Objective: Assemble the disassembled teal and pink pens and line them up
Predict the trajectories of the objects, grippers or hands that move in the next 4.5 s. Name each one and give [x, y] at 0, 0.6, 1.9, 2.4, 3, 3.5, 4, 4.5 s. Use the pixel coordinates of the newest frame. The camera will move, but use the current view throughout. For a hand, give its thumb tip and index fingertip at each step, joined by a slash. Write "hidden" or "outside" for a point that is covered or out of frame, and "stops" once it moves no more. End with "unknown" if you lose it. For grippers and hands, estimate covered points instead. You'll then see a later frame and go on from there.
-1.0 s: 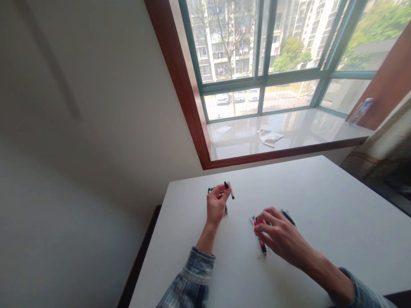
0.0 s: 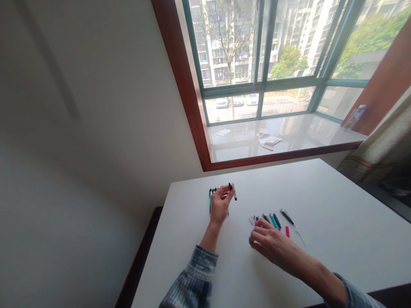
white pen barrel with black clip: [234, 193] [243, 192] stops
black pen grip section: [230, 187] [240, 193] stops
thin white ink refill: [256, 230] [256, 230] hidden hidden [249, 227] [249, 227] [245, 228] [244, 249]
left hand: [235, 189]/[235, 186] [243, 195]/[244, 193] stops

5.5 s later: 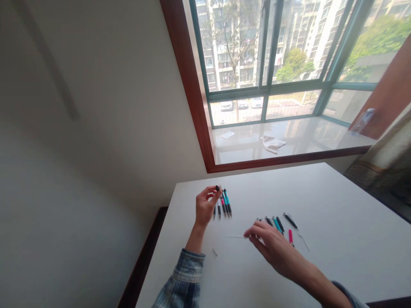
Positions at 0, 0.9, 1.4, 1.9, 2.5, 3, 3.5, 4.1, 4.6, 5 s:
white pen barrel with black clip: [220, 189] [226, 206] hidden hidden hidden [225, 204] [226, 205] [226, 206] stops
black pen grip section: [217, 188] [232, 201] [222, 195] [217, 193] [222, 195] [231, 199] [232, 200] [235, 201] stops
thin white ink refill: [238, 237] [245, 190] [226, 186] [219, 185] [228, 187] [242, 192] [243, 194] [242, 197] hidden hidden
silver cone pen tip: [215, 252] [215, 252] [215, 252] [222, 233] [231, 212] [253, 186] [252, 187] [245, 193] [243, 197] [242, 199]
left hand: [223, 192]/[221, 189] [234, 203]/[235, 200] [227, 197]/[226, 195] [222, 196]/[221, 193] [224, 197]/[224, 194] [232, 202]/[235, 198] [234, 202]/[236, 199] [236, 203]/[238, 200] [238, 205]/[239, 201] [239, 205]/[240, 202]
right hand: [253, 237]/[246, 241] [242, 194]/[242, 195] [237, 200]/[236, 198] [213, 255]/[216, 252] [234, 213]/[231, 214] [254, 187]/[254, 185] [253, 188]/[254, 184] [247, 194]/[247, 191] [244, 196]/[243, 199] [243, 201]/[241, 198]

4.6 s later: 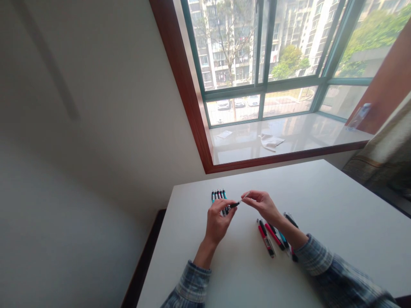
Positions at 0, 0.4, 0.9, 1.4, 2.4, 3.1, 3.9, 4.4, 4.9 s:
white pen barrel with black clip: [226, 210] [227, 210] [231, 210] [228, 207] [228, 208] [228, 208] [231, 206] stops
black pen grip section: [234, 204] [235, 205] [243, 200] [256, 185] [255, 186] [253, 189] [242, 197] [242, 199] [243, 202]
right hand: [243, 199]/[242, 201] [242, 204]/[240, 200] [246, 201]/[245, 198] [259, 182]/[257, 180] [259, 183]/[257, 181] [257, 185]/[255, 183] [247, 196]/[244, 192] [246, 196]/[245, 192] [246, 198]/[250, 205]

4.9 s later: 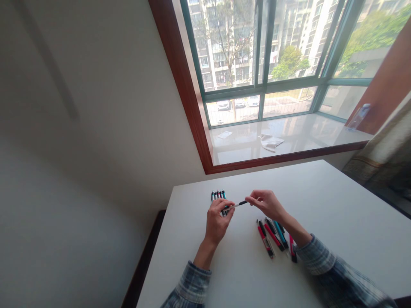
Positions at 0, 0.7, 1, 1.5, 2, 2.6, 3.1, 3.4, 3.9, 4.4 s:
white pen barrel with black clip: [233, 206] [233, 206] [234, 206] [235, 207] [235, 207] [233, 206] [234, 194] [233, 195] [228, 210] [228, 201]
black pen grip section: [243, 203] [242, 203] [244, 204] [244, 205] [244, 206] [243, 205] [245, 196] [243, 198] [237, 210] [238, 207]
left hand: [233, 207]/[236, 205] [233, 207]/[236, 205] [233, 207]/[236, 205] [235, 208]/[237, 206] [235, 208]/[237, 206] [233, 207]/[236, 205] [223, 200]/[218, 189] [224, 201]/[222, 192] [221, 198]/[217, 194] [218, 197]/[215, 195]
right hand: [246, 198]/[250, 205] [246, 200]/[248, 206] [246, 200]/[249, 207] [245, 200]/[249, 209] [244, 202]/[247, 209] [243, 206]/[246, 207] [247, 197]/[249, 201] [246, 199]/[248, 204] [238, 209]/[241, 218] [240, 207]/[242, 218]

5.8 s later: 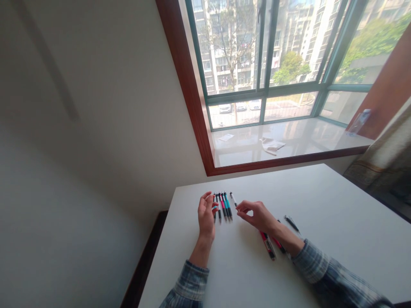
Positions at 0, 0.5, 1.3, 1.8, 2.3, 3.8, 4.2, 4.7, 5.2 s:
black pen grip section: [263, 229] [263, 229] [263, 229] [263, 229] [263, 229] [252, 215] [244, 208] stops
silver cone pen tip: hidden hidden hidden hidden hidden [264, 216] [264, 216] [258, 207] [257, 203]
left hand: [212, 195]/[212, 194] [212, 196]/[214, 194] [223, 199]/[224, 198] [235, 203]/[236, 205] [236, 204]/[237, 205] [252, 210]/[249, 207] [250, 208]/[248, 206] [247, 207]/[246, 205] [250, 209]/[248, 207]
right hand: [238, 213]/[237, 211] [239, 217]/[236, 216] [261, 209]/[258, 208] [271, 236]/[256, 213] [271, 237]/[256, 216] [260, 219]/[251, 205] [259, 212]/[254, 206] [259, 210]/[257, 211] [258, 205]/[255, 205]

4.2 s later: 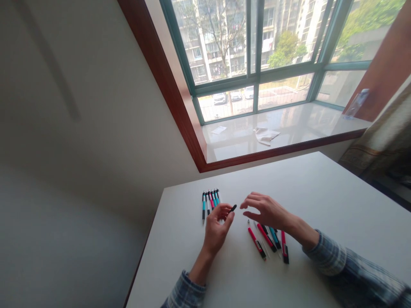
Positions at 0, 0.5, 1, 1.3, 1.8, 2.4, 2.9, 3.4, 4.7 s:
black pen grip section: [232, 209] [231, 209] [234, 210] [235, 211] [235, 211] [234, 212] [228, 209] [224, 207] [223, 209]
silver cone pen tip: [249, 222] [243, 211] [241, 208] [242, 209] [242, 211] [240, 214] [234, 215] hidden hidden
pink pen barrel with black clip: [257, 243] [257, 243] [257, 243] [257, 243] [257, 243] [257, 243] [257, 243] [258, 247] [230, 211]
left hand: [235, 213]/[233, 209] [232, 211]/[231, 208] [234, 213]/[234, 211] [235, 214]/[235, 212] [236, 214]/[235, 212] [235, 213]/[234, 209] [227, 208]/[229, 202] [227, 208]/[224, 198] [229, 215]/[227, 211]
right hand: [244, 216]/[239, 210] [245, 213]/[243, 215] [242, 210]/[241, 208] [242, 210]/[241, 209] [242, 212]/[243, 211] [241, 216]/[243, 221] [249, 241]/[238, 218] [262, 262]/[238, 233] [258, 243]/[256, 247]

